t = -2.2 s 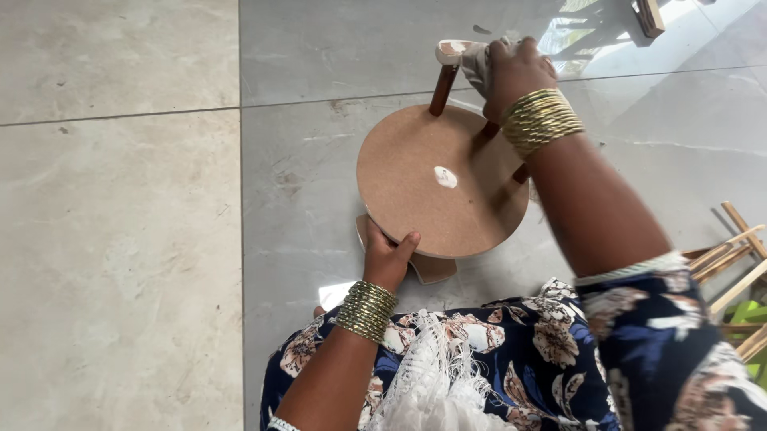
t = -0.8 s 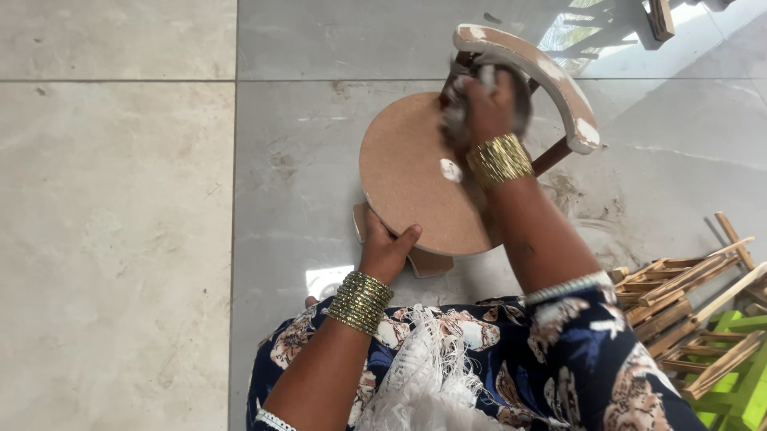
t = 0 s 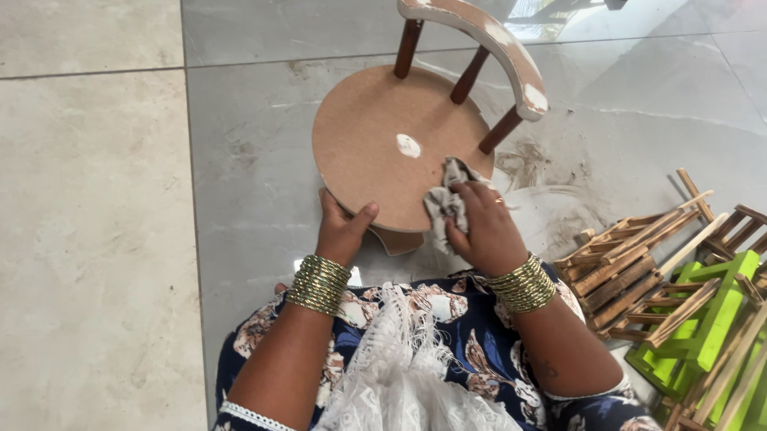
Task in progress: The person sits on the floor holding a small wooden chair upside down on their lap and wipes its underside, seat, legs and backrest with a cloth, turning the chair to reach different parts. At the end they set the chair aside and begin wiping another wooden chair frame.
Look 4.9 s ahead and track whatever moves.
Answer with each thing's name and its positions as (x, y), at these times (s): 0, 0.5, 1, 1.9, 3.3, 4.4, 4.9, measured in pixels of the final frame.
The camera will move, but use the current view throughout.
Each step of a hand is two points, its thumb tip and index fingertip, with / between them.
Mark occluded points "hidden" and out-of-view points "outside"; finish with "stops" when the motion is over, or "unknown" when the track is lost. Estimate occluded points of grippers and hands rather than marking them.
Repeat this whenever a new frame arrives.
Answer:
small round-seat wooden chair: (407, 146) (398, 144) (391, 143) (400, 143) (405, 139) (405, 144) (410, 144)
grey wiping cloth: (448, 206) (475, 185) (504, 161) (479, 142) (415, 187) hidden hidden
left hand: (373, 206)/(348, 182) (360, 203)/(339, 181) (350, 202)/(338, 194) (359, 201)/(345, 182) (367, 204)/(364, 191) (364, 201)/(374, 197) (345, 185)/(326, 175)
right hand: (451, 222)/(458, 185) (472, 203)/(481, 172) (496, 176)/(522, 149) (476, 141)/(486, 127) (414, 234)/(405, 190) (391, 278)/(370, 247) (387, 262)/(372, 246)

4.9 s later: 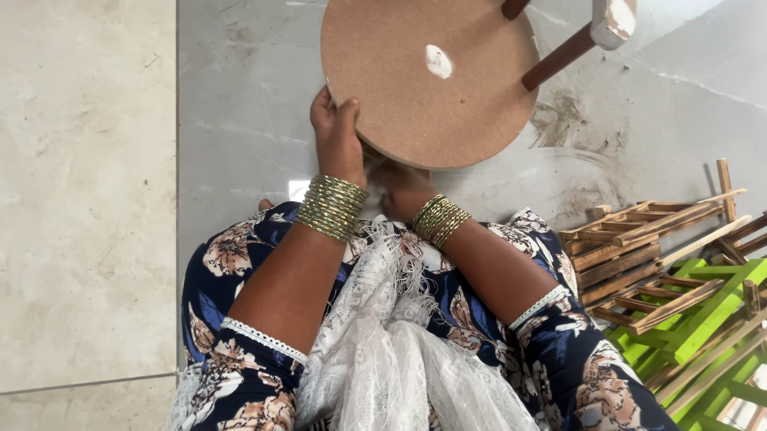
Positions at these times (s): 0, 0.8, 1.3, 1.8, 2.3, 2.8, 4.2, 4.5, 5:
small round-seat wooden chair: (437, 62) (436, 62) (437, 58) (436, 59) (433, 58) (426, 55) (436, 63) (426, 64) (451, 69)
grey wiping cloth: hidden hidden hidden (433, 201) (465, 108) (490, 4) (492, 151) (432, 180) (459, 177)
left hand: (353, 99)/(333, 83) (375, 128)/(320, 88) (381, 133)/(318, 88) (376, 124)/(317, 79) (375, 119)/(314, 76) (378, 119)/(320, 75) (303, 117)/(323, 90) (299, 105)/(330, 84) (344, 102)/(376, 86)
right hand: (384, 196)/(371, 176) (355, 161)/(357, 130) (382, 116)/(354, 103) (452, 209)/(433, 192) (461, 156)/(473, 122) (423, 21)/outside (479, 144)/(515, 123) (461, 137)/(446, 123) (476, 144)/(465, 120)

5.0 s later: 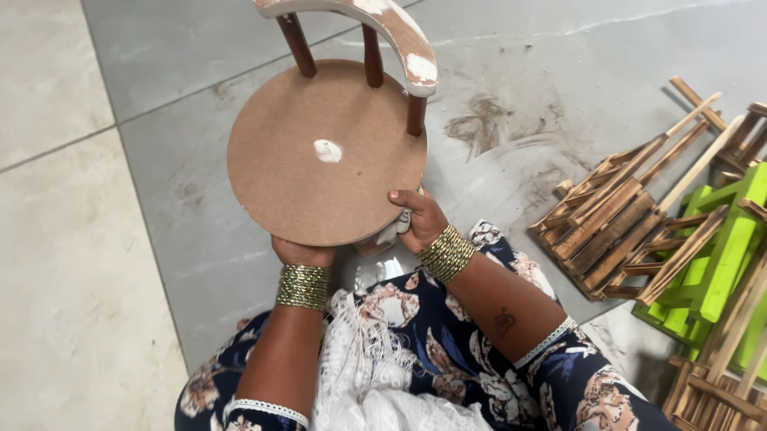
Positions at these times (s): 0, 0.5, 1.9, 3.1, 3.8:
small round-seat wooden chair: (327, 151) (483, 66) (554, 48) stops
grey wiping cloth: (397, 225) (476, 168) (653, 279) (751, 254) (454, 230)
slatted wooden chair frame: (605, 225) (605, 225) (605, 225) (726, 161) (354, 173)
left hand: (273, 208)/(296, 180) (374, 149)/(416, 130) (430, 231)/(435, 219) (351, 270)/(353, 259) (298, 270)/(293, 222)
right hand: (392, 193)/(381, 172) (500, 135)/(497, 119) (635, 282)/(693, 272) (734, 248)/outside (448, 241)/(474, 191)

